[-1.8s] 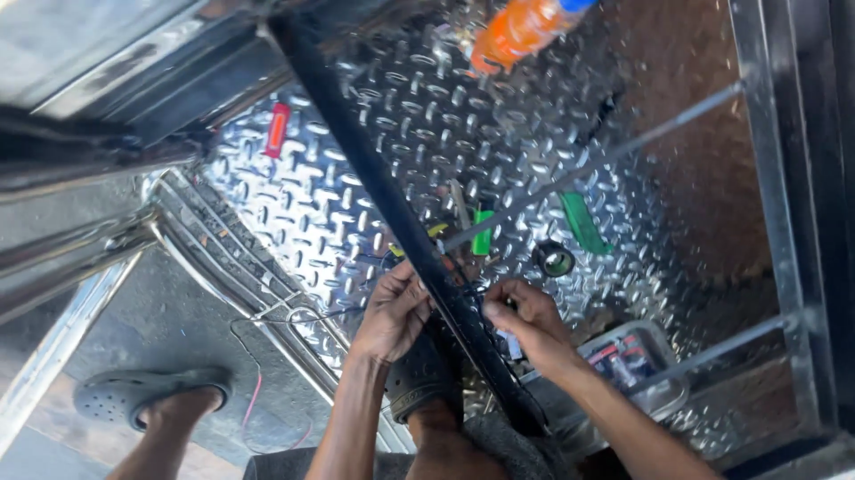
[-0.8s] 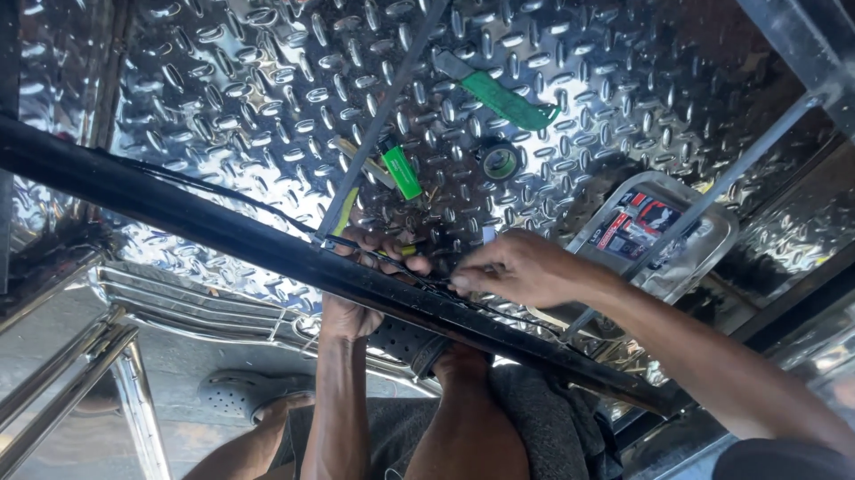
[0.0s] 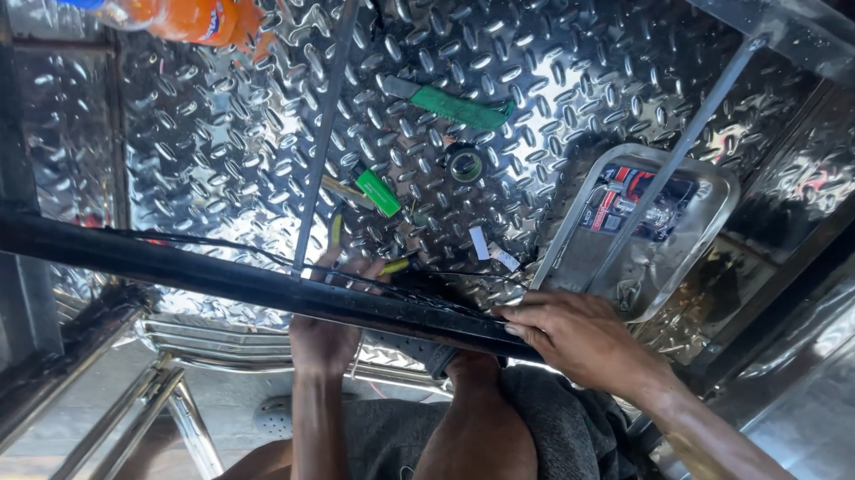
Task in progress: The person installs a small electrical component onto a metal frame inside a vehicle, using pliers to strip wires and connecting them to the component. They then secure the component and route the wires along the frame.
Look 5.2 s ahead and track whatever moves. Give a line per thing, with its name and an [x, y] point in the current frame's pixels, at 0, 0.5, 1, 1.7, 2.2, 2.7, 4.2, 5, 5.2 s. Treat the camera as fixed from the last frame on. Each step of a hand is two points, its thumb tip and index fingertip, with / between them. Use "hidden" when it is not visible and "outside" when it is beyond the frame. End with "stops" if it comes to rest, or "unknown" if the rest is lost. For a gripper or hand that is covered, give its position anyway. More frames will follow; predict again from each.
small black cylindrical electrical component: hidden hidden hidden hidden hidden hidden [552, 312] [531, 303] [526, 303]
thin black electrical wire: [448, 303] [402, 294] [392, 292] [501, 315] [492, 306] [492, 304] [511, 318] [504, 311] [503, 306]
left hand: [321, 281]/[341, 254] [477, 332]/[491, 306] [488, 309]/[483, 325] [478, 309]/[494, 321] [469, 302]/[490, 312] [476, 302]/[493, 302] stops
right hand: [523, 340]/[505, 322] [522, 330]/[507, 321] [526, 330]/[511, 331] [528, 329]/[503, 302] [522, 318]/[512, 308] [514, 308]/[501, 303] [558, 323]/[585, 261] [541, 312]/[535, 290] [539, 310]/[531, 285]

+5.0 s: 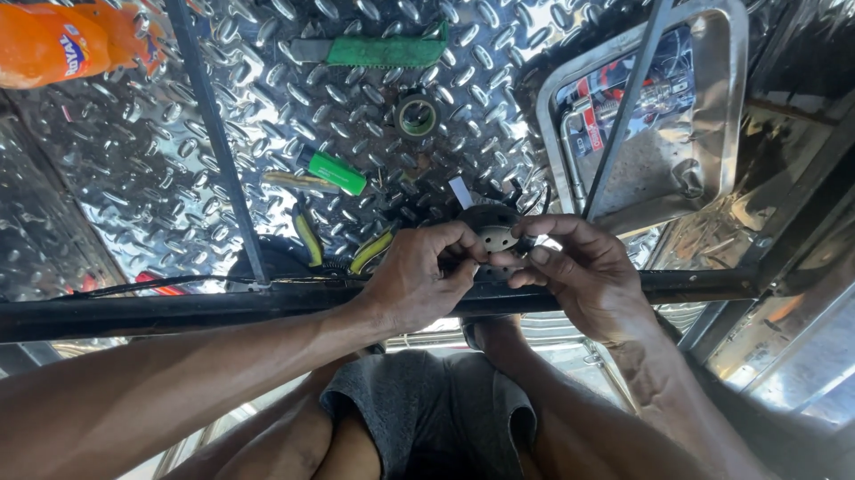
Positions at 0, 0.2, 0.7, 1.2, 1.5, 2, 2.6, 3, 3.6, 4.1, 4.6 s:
small black cylindrical electrical component: [525, 247] [521, 247] [501, 247] [491, 253] [495, 249] [499, 246] [493, 245] [499, 240] [491, 245] stops
thin black electrical wire: [494, 265] [492, 259] [456, 265] [449, 259] [463, 265] [450, 261] [449, 261] [453, 261] [449, 259] [444, 264] [454, 262]
left hand: [473, 261]/[487, 256] [471, 261]/[483, 257] [483, 256]/[489, 243] [481, 249]/[484, 246] [487, 259]/[485, 256] [481, 256]/[481, 241] [481, 243]/[486, 239] [481, 250]/[482, 238] [480, 242]/[481, 240] [472, 247]/[476, 238] [485, 259]/[483, 236]
right hand: [538, 254]/[525, 232] [537, 251]/[522, 226] [512, 260]/[505, 233] [497, 262]/[491, 240] [499, 257]/[495, 234] [507, 256]/[503, 235] [495, 257]/[497, 239] [504, 254]/[504, 237] [497, 258]/[496, 240] [507, 254]/[502, 227] [500, 256]/[498, 233]

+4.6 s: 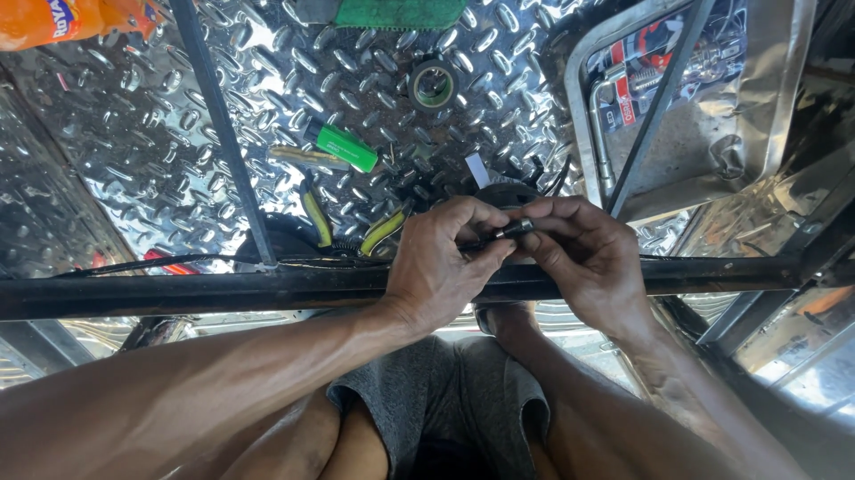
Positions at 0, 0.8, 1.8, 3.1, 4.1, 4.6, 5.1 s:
small black cylindrical electrical component: [516, 228] [515, 231] [522, 240] [521, 232] [507, 244] [499, 249] [502, 251]
thin black electrical wire: [474, 244] [477, 247] [479, 250] [473, 245] [485, 246] [479, 251] [523, 253]
left hand: [508, 242]/[507, 217] [512, 247]/[503, 226] [518, 258]/[505, 240] [504, 237]/[502, 239] [489, 254]/[503, 242] [492, 264]/[497, 246] [489, 255]/[495, 246]
right hand: [524, 238]/[523, 214] [519, 247]/[520, 216] [528, 246]/[522, 219] [524, 246]/[522, 223] [526, 256]/[514, 219] [511, 259]/[504, 236] [514, 278]/[500, 237]

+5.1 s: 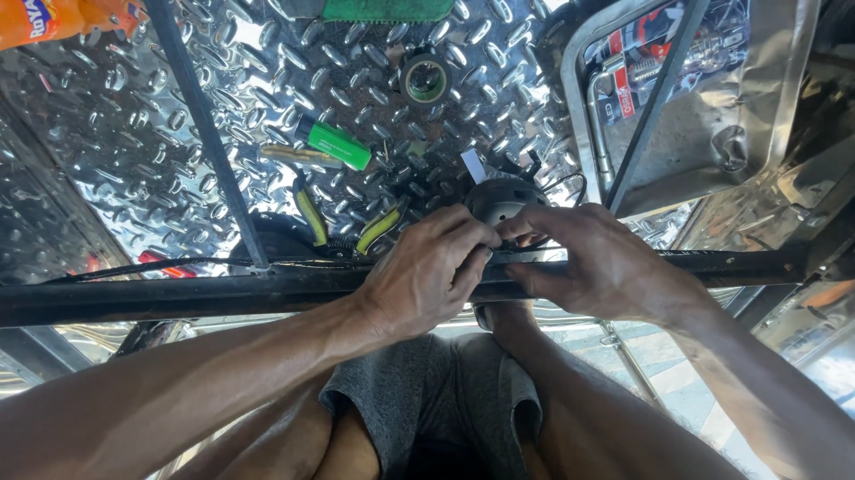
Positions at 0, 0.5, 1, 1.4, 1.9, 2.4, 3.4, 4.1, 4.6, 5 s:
small black cylindrical electrical component: [500, 248] [498, 249] [505, 245] [499, 240] [499, 247] [504, 249] [493, 250] [494, 253] [490, 236] [480, 238]
thin black electrical wire: [521, 249] [522, 248] [533, 246] [472, 250] [523, 245] [477, 242] [506, 242] [499, 242] [503, 248] [508, 243]
left hand: [486, 252]/[493, 243] [479, 250]/[493, 246] [479, 248]/[490, 244] [480, 255]/[487, 250] [480, 251]/[490, 238] [503, 270]/[517, 216] [486, 263]/[492, 245] [472, 294]/[492, 240] [478, 233]/[486, 216] [472, 264]/[460, 248]
right hand: [511, 275]/[497, 233] [514, 261]/[508, 234] [517, 254]/[503, 235] [513, 242]/[501, 228] [515, 252]/[504, 247] [527, 242]/[513, 248] [531, 243]/[517, 231] [518, 249]/[505, 245] [512, 253]/[509, 255] [511, 253]/[507, 240]

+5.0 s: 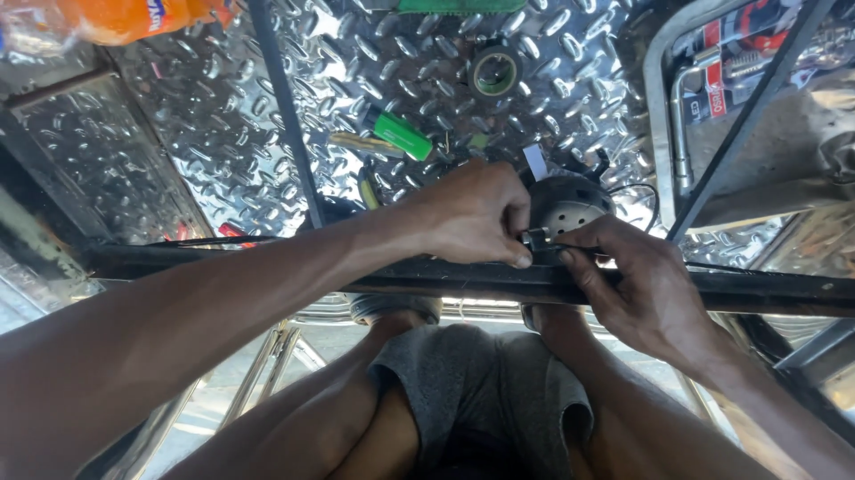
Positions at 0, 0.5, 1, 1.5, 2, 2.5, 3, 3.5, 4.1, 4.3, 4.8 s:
small black cylindrical electrical component: [538, 240] [541, 237] [537, 235] [537, 232] [544, 253] [543, 254] [535, 244] [617, 248] [738, 254] [785, 257] [785, 229]
thin black electrical wire: [568, 248] [570, 244] [552, 242] [555, 244] [564, 248] [566, 246] [517, 248] [506, 247] [588, 254] [587, 257] [551, 250]
left hand: [528, 266]/[517, 249] [526, 248]/[523, 250] [531, 249]/[527, 247] [550, 256]/[544, 236] [531, 247]/[563, 216] [529, 276]/[554, 234] [535, 270]/[536, 256] [536, 255]/[546, 255] [537, 245]/[555, 240] [552, 285]/[547, 264] [516, 289]/[512, 251]
right hand: [570, 258]/[567, 244] [562, 255]/[546, 223] [563, 250]/[547, 228] [564, 251]/[550, 231] [575, 253]/[547, 233] [547, 283]/[549, 236] [545, 257]/[542, 229] [538, 271]/[536, 255] [766, 254]/[771, 265] [761, 243]/[767, 250] [751, 230]/[796, 211]

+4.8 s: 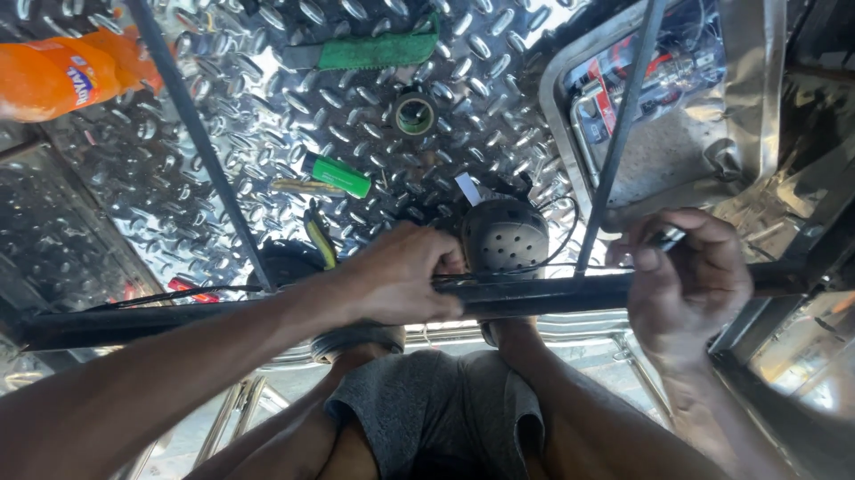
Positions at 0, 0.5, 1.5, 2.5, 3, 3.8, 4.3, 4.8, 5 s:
small black cylindrical electrical component: [667, 239] [421, 253] [356, 258] [344, 266] [339, 271] [333, 280] [331, 286] [328, 289] [321, 288]
thin black electrical wire: [488, 275] [344, 294] [347, 284] [351, 278] [360, 282] [354, 282] [348, 279] [353, 281] [325, 281]
left hand: [458, 314]/[454, 279] [287, 293]/[320, 265] [314, 301]/[316, 297] [321, 276]/[317, 266] [328, 269]/[328, 264] [314, 286]/[324, 271] [296, 291]/[321, 272] [303, 298]/[321, 278] [305, 289]/[319, 284]
right hand: [642, 242]/[672, 223] [427, 275]/[415, 251] [364, 272]/[363, 269] [362, 265]/[350, 258] [347, 274]/[341, 264] [350, 303]/[342, 278] [348, 293]/[335, 273] [348, 311]/[336, 280] [332, 297]/[326, 279]

